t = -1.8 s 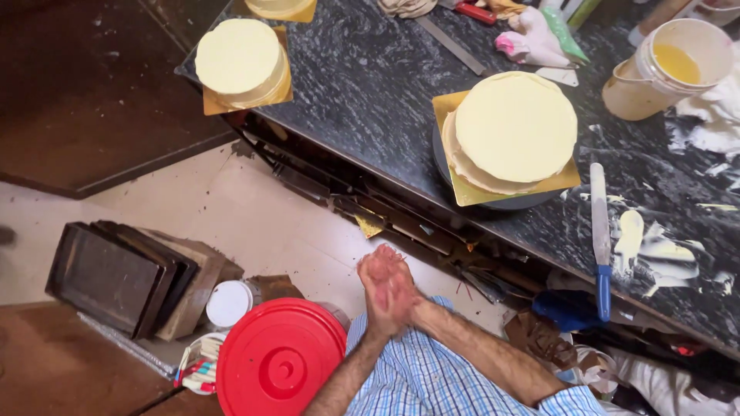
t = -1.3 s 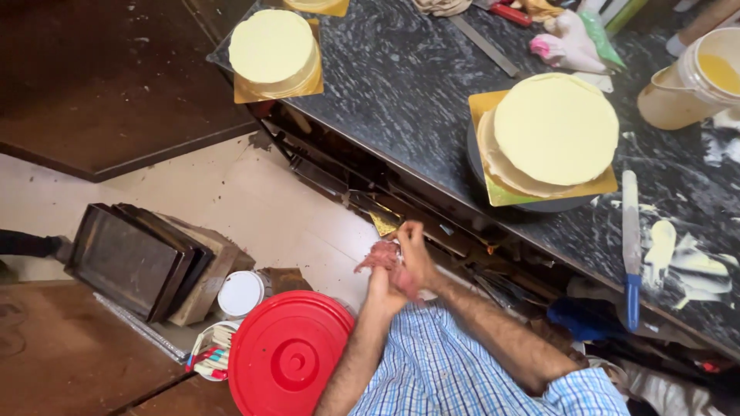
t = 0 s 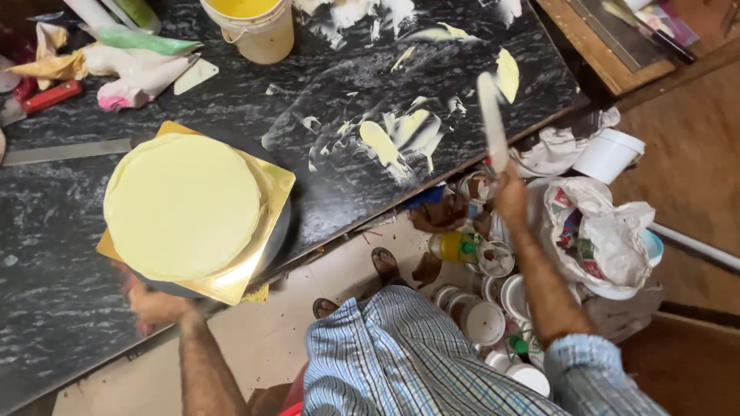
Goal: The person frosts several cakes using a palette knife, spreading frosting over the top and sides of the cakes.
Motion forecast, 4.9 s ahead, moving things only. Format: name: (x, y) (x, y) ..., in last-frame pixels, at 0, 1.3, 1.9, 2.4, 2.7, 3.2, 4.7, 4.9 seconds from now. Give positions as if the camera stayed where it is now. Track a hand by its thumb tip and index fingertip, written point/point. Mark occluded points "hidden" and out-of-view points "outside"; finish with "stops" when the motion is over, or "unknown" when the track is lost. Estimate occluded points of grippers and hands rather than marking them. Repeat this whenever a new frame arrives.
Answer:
reddish cleaning rag: (129, 289) (134, 298) (128, 237) stops
blue-handled palette knife: (496, 144) (465, 110) (437, 162) (359, 114) (351, 162) (466, 146) (359, 101) (330, 117)
yellow frosted cake on gold board: (187, 210) (187, 210) (195, 176) (200, 172) (176, 161) (225, 167) (197, 161) (199, 161)
dark round cake turntable: (210, 225) (210, 225) (221, 197) (223, 191) (205, 173) (247, 189) (219, 177) (222, 177)
left hand: (160, 264)/(155, 267) (183, 254)/(147, 253) (198, 274)/(208, 244) (211, 263)/(200, 252) (176, 256)/(175, 237) (219, 252)/(225, 239) (260, 241)/(250, 226) (284, 245)/(253, 236)
right hand: (482, 175)/(488, 159) (466, 163)/(466, 158) (456, 189)/(450, 185) (384, 148)/(385, 125) (387, 182)/(378, 160) (472, 187)/(473, 160) (366, 141)/(361, 140) (367, 158)/(354, 120)

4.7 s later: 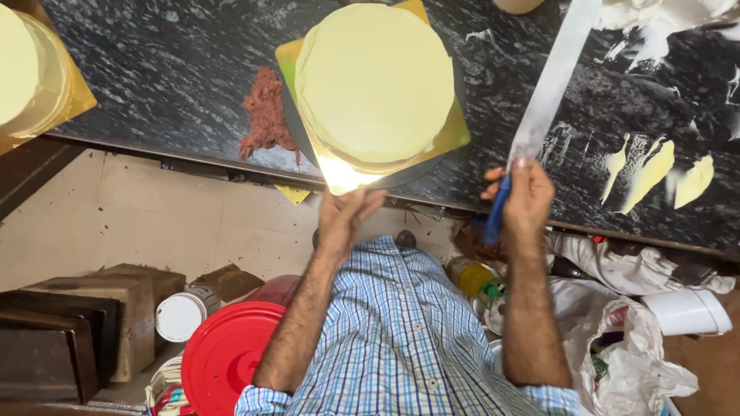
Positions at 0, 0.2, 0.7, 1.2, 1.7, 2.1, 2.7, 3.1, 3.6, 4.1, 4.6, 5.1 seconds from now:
blue-handled palette knife: (535, 121) (507, 121) (491, 128) (473, 113) (445, 129) (418, 151) (474, 146) (467, 144) (439, 154) (410, 170) (447, 152) (469, 142)
yellow frosted cake on gold board: (373, 89) (370, 89) (388, 89) (387, 90) (383, 92) (388, 86) (391, 90) (401, 85) (393, 88) (401, 82) stops
dark round cake turntable: (372, 113) (370, 114) (386, 111) (380, 112) (373, 113) (382, 109) (386, 112) (393, 106) (380, 108) (394, 106) (396, 109) (392, 103)
left hand: (360, 189)/(351, 168) (375, 204)/(344, 178) (338, 200)/(331, 161) (366, 218)/(359, 174) (348, 214)/(332, 174) (386, 231)/(389, 191) (261, 132)/(275, 127) (291, 72)/(310, 83) (342, 190)/(320, 158) (362, 208)/(352, 169) (298, 134)/(306, 117) (346, 192)/(349, 165)
right hand: (511, 159)/(504, 156) (511, 178)/(523, 137) (495, 176)/(499, 144) (478, 173)/(480, 142) (460, 179)/(457, 151) (438, 192)/(432, 162) (478, 182)/(473, 151) (479, 192)/(478, 159) (455, 208)/(452, 173) (436, 215)/(433, 183) (460, 199)/(458, 168) (478, 196)/(478, 163)

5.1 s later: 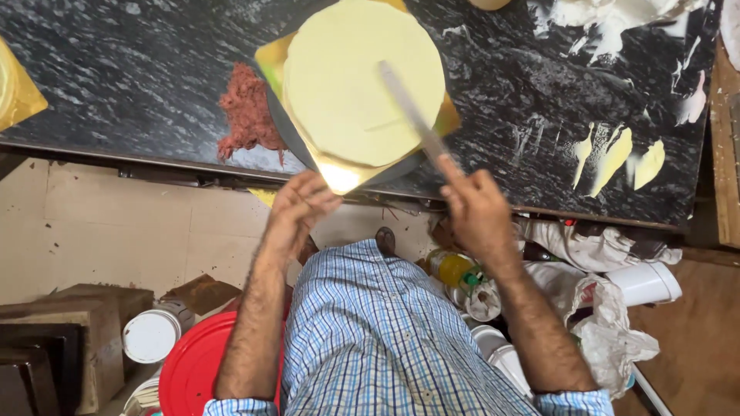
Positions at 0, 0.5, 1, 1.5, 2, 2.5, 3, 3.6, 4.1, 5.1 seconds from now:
blue-handled palette knife: (430, 140) (440, 137) (392, 145) (334, 179) (426, 96) (332, 172) (406, 140) (438, 166) (501, 193) (518, 149)
yellow frosted cake on gold board: (362, 86) (362, 88) (355, 89) (368, 85) (362, 90) (360, 89) (355, 87) (364, 100) (308, 101) (326, 87)
dark round cake turntable: (355, 105) (357, 107) (348, 108) (362, 104) (354, 109) (350, 108) (344, 106) (356, 121) (320, 122) (335, 107)
left hand: (315, 194)/(317, 168) (288, 145)/(294, 145) (329, 189)/(299, 158) (345, 202)/(341, 177) (280, 146)/(297, 141) (269, 146)/(289, 141) (304, 167)/(304, 156) (327, 195)/(319, 176) (257, 167)/(264, 155) (280, 155)/(289, 146)
right hand: (443, 191)/(440, 159) (456, 184)/(454, 155) (419, 197)/(415, 165) (385, 218)/(373, 185) (455, 145)/(456, 114) (387, 210)/(371, 182) (434, 194)/(431, 162) (457, 216)/(456, 180) (488, 231)/(496, 227) (502, 195)/(513, 178)

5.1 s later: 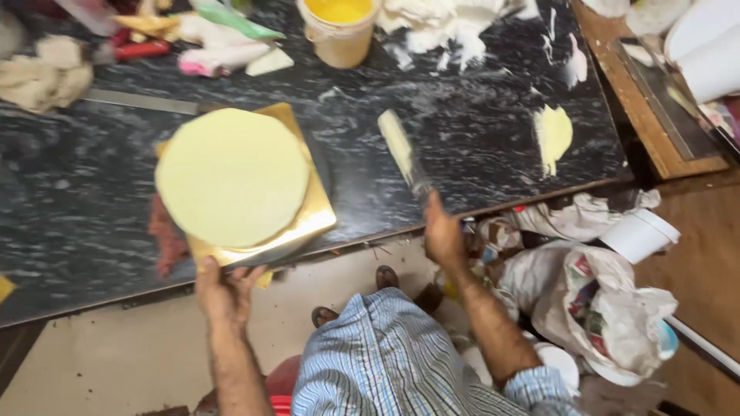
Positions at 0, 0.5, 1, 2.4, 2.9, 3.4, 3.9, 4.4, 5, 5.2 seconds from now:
blue-handled palette knife: (415, 176) (414, 152) (304, 268) stops
yellow frosted cake on gold board: (236, 180) (246, 199) (200, 205) (256, 138) hidden hidden hidden hidden hidden hidden
dark round cake turntable: (251, 193) (253, 209) (208, 200) (262, 166) hidden hidden hidden hidden hidden hidden
left hand: (206, 259)/(218, 244) (198, 276)/(213, 259) (172, 284)/(187, 271) (207, 339)/(221, 322) outside outside outside outside outside/(255, 411) outside/(256, 415)
right hand: (434, 212)/(439, 193) (428, 180)/(428, 164) (255, 67)/(256, 52) (335, 241)/(327, 233) (236, 232)/(240, 219) (207, 196)/(212, 183) (218, 200)/(224, 186) (234, 191)/(242, 176) (244, 185)/(254, 168) (247, 182)/(258, 164)

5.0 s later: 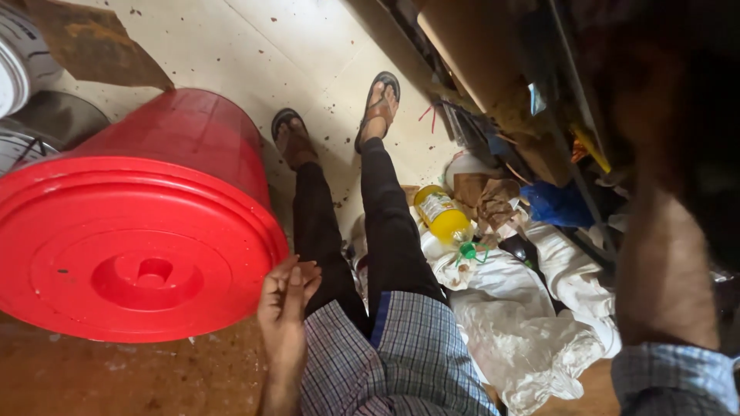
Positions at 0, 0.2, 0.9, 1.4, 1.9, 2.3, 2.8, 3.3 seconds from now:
large white paper sheet: hidden hidden (671, 177) (400, 271) (281, 269) (295, 226) (331, 221) (298, 225)
smaller white paper sheet: hidden hidden hidden hidden hidden (585, 99) (377, 214) (343, 212)
left hand: (291, 273)/(297, 259) (289, 278)/(295, 264) (346, 248)/(346, 232) (351, 207)/(377, 191) (240, 209)/(248, 181) (306, 201)/(295, 172) (334, 209)/(317, 182) (308, 216)/(288, 192)
right hand: (676, 33)/(689, 17) (692, 41)/(704, 25) (702, 219)/(677, 185) (496, 218)/(487, 199) (527, 93)/(536, 85) (530, 175)/(540, 161) (494, 139)/(481, 131) (557, 9)/outside

